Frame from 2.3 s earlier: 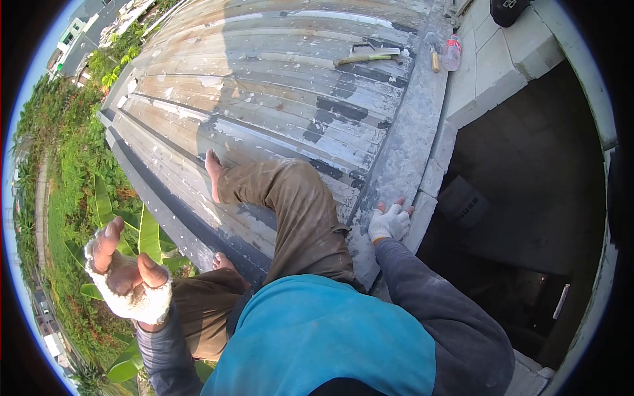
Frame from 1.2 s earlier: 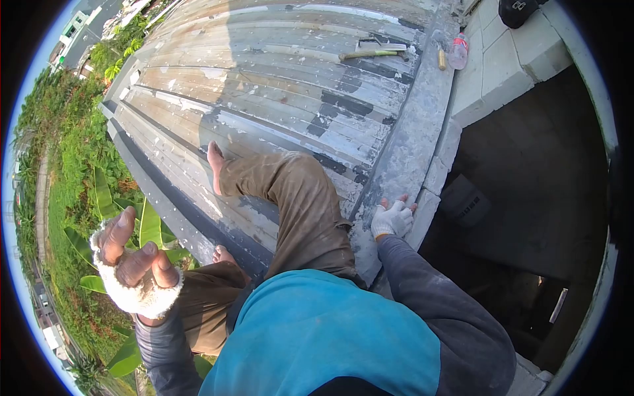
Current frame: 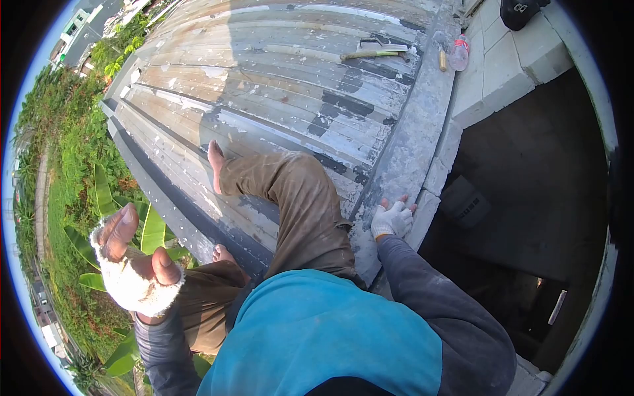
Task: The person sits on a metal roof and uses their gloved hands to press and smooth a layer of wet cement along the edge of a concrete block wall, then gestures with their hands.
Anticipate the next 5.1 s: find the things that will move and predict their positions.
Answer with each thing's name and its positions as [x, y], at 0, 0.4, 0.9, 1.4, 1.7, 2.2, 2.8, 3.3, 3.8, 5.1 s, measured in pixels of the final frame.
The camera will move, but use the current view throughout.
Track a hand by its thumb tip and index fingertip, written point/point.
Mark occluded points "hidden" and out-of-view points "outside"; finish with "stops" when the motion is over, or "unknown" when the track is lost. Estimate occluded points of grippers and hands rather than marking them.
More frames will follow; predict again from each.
left hand: [161, 239]/[141, 226] [161, 235]/[150, 243] [146, 241]/[143, 262] [142, 250]/[136, 254] [144, 235]/[150, 242] [158, 232]/[158, 240] [162, 242]/[121, 211] [159, 239]/[126, 215] [150, 237]/[142, 256] [148, 242]/[133, 266]

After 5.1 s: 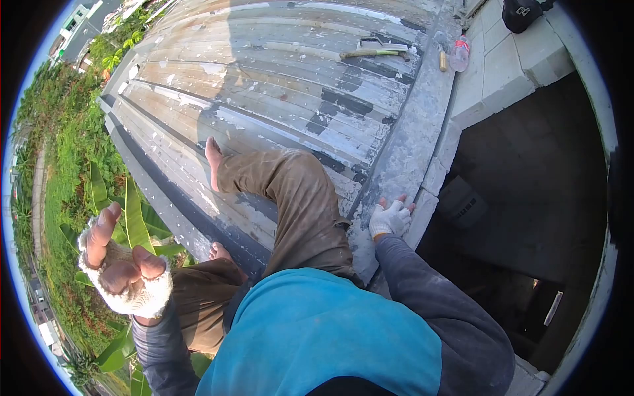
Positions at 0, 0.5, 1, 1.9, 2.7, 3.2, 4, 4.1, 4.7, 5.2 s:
left hand: [145, 240]/[130, 265] [144, 242]/[130, 266] [143, 232]/[137, 258] [175, 252]/[153, 251] [169, 249]/[149, 255] stops

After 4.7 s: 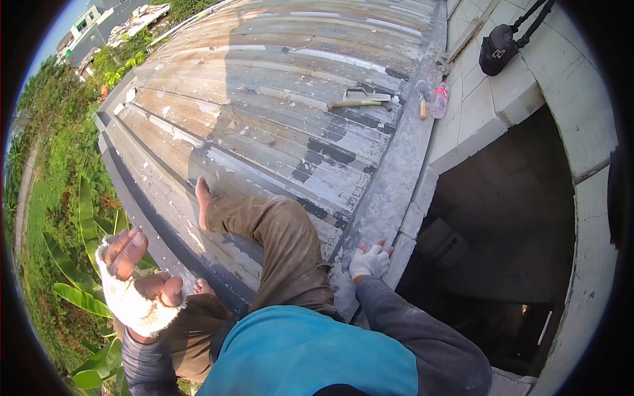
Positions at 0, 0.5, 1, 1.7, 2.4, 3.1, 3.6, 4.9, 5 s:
left hand: [179, 274]/[155, 281] [178, 273]/[154, 281] [179, 272]/[155, 282] [183, 270]/[157, 279] [169, 269]/[152, 278] [151, 260]/[146, 273] [148, 263]/[137, 283] [162, 253]/[152, 277] [162, 253]/[152, 275]

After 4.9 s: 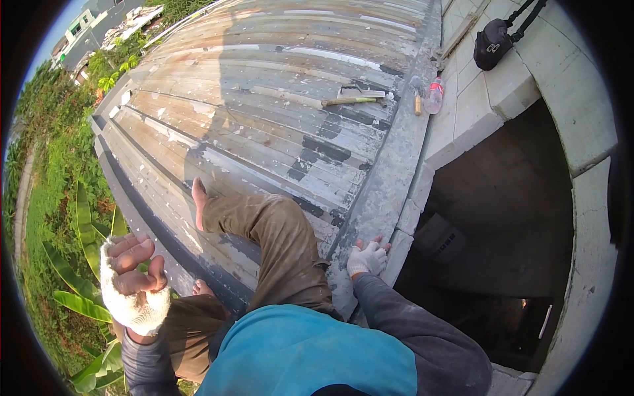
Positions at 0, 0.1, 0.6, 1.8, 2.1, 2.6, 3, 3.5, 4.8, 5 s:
left hand: [157, 256]/[148, 280] [157, 255]/[148, 277] [160, 260]/[147, 280] [153, 264]/[141, 285] [152, 264]/[139, 283] [157, 257]/[156, 279] [183, 269]/[156, 280] [144, 259]/[138, 283] [172, 271]/[149, 288] [165, 267]/[139, 246]

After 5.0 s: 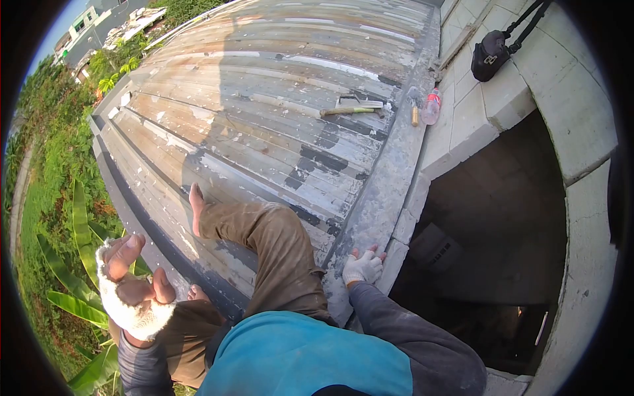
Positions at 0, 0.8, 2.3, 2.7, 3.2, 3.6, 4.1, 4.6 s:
left hand: [166, 271]/[141, 249] [146, 266]/[140, 287] [143, 264]/[140, 287] [147, 262]/[139, 286] [160, 271]/[140, 289] [155, 269]/[142, 294] [151, 266]/[146, 290] [168, 278]/[146, 288]

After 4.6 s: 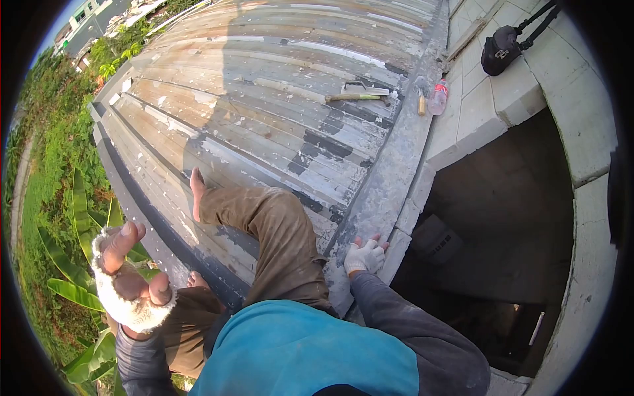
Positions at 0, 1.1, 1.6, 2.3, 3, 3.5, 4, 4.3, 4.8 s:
left hand: [165, 268]/[142, 279] [138, 259]/[141, 284] [135, 254]/[132, 280] [148, 263]/[143, 279] [131, 249]/[136, 279] [132, 254]/[133, 279] [137, 254]/[135, 278] [136, 257]/[135, 274] [131, 253]/[129, 280]

